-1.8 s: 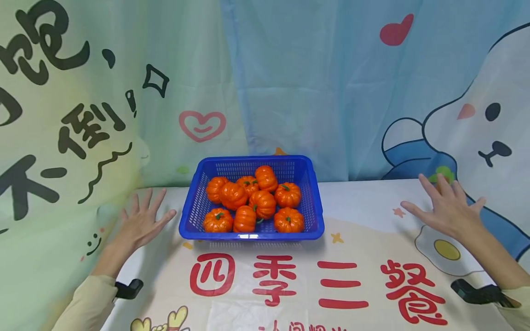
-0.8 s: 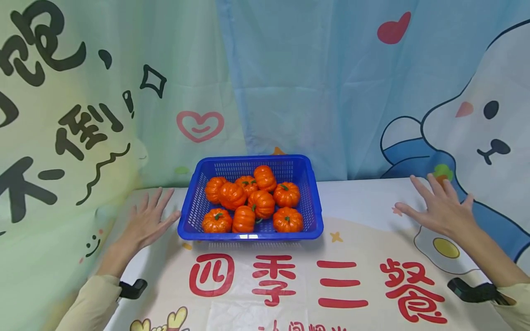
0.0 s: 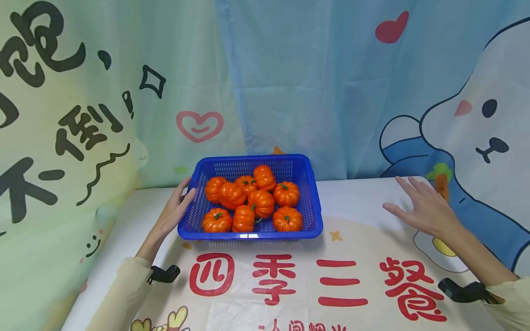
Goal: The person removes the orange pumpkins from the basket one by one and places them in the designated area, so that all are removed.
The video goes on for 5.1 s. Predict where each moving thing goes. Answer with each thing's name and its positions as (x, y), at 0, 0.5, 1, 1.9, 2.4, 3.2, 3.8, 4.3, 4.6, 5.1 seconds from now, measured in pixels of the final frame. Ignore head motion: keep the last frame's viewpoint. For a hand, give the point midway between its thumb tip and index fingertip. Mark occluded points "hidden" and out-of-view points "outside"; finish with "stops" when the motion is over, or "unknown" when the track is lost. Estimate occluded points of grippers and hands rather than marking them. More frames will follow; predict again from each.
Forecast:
right hand: (393, 191) (387, 192) (376, 194) (355, 194) (332, 188) (279, 183) (264, 177) stops

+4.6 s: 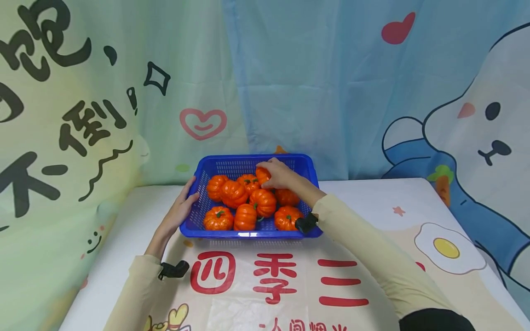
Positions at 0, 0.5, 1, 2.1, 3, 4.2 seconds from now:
small orange pumpkin: (265, 176) (265, 176) (267, 175) (274, 175) (295, 189) (322, 181)
right hand: (266, 175) (266, 175) (268, 174) (277, 174) (301, 185) (332, 177)

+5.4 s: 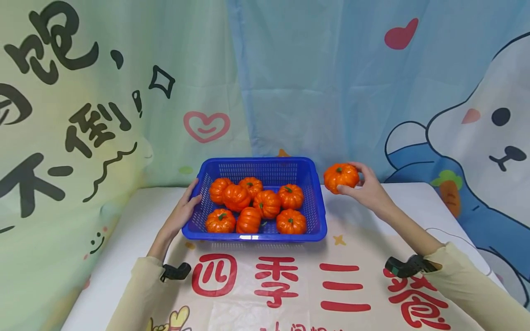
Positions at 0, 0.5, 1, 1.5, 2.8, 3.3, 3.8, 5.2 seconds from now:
small orange pumpkin: (341, 178) (345, 182) (344, 191) (342, 195) stops
right hand: (348, 174) (353, 179) (352, 187) (350, 190) (352, 193) (353, 191) (331, 198) (250, 187)

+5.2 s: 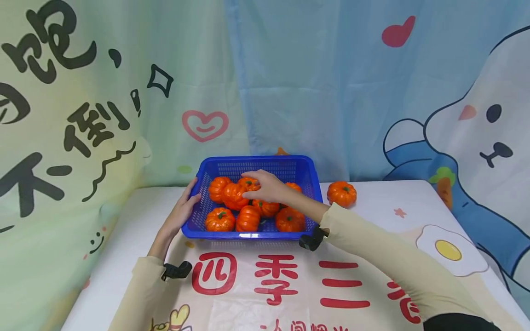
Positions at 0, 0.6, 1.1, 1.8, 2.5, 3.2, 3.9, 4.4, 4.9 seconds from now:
small orange pumpkin: (235, 196) (235, 196) (236, 196) (243, 190) (294, 172) (340, 167) (376, 176) (383, 176) (382, 174)
right hand: (249, 185) (239, 188) (239, 189) (247, 184) (301, 167) (346, 162) (380, 171) (388, 171) (388, 170)

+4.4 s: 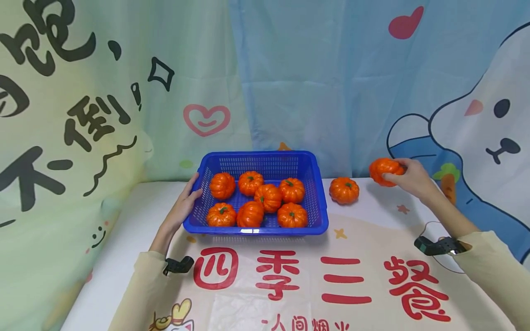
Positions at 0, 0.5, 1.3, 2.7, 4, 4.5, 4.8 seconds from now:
small orange pumpkin: (386, 172) (386, 170) (387, 172) (387, 180) (378, 190) stops
right hand: (391, 167) (391, 167) (392, 169) (392, 178) (383, 187) (384, 178) (368, 176)

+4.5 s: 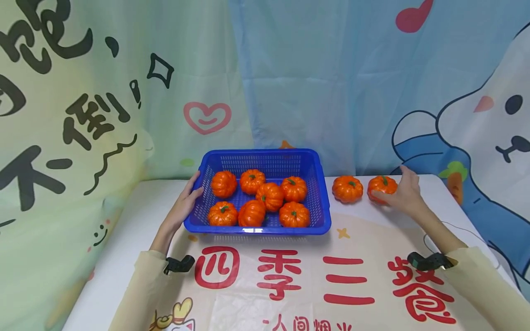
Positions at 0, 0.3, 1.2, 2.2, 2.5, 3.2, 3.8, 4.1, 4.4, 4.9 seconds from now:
small orange pumpkin: (270, 197) (270, 197) (270, 197) (267, 198) (267, 198) (278, 181) (314, 172) (333, 176) (344, 171) (389, 162)
right hand: (389, 177) (372, 175) (312, 189) (271, 195) (271, 195) (280, 179) (317, 170) (336, 172) (347, 169) (393, 157)

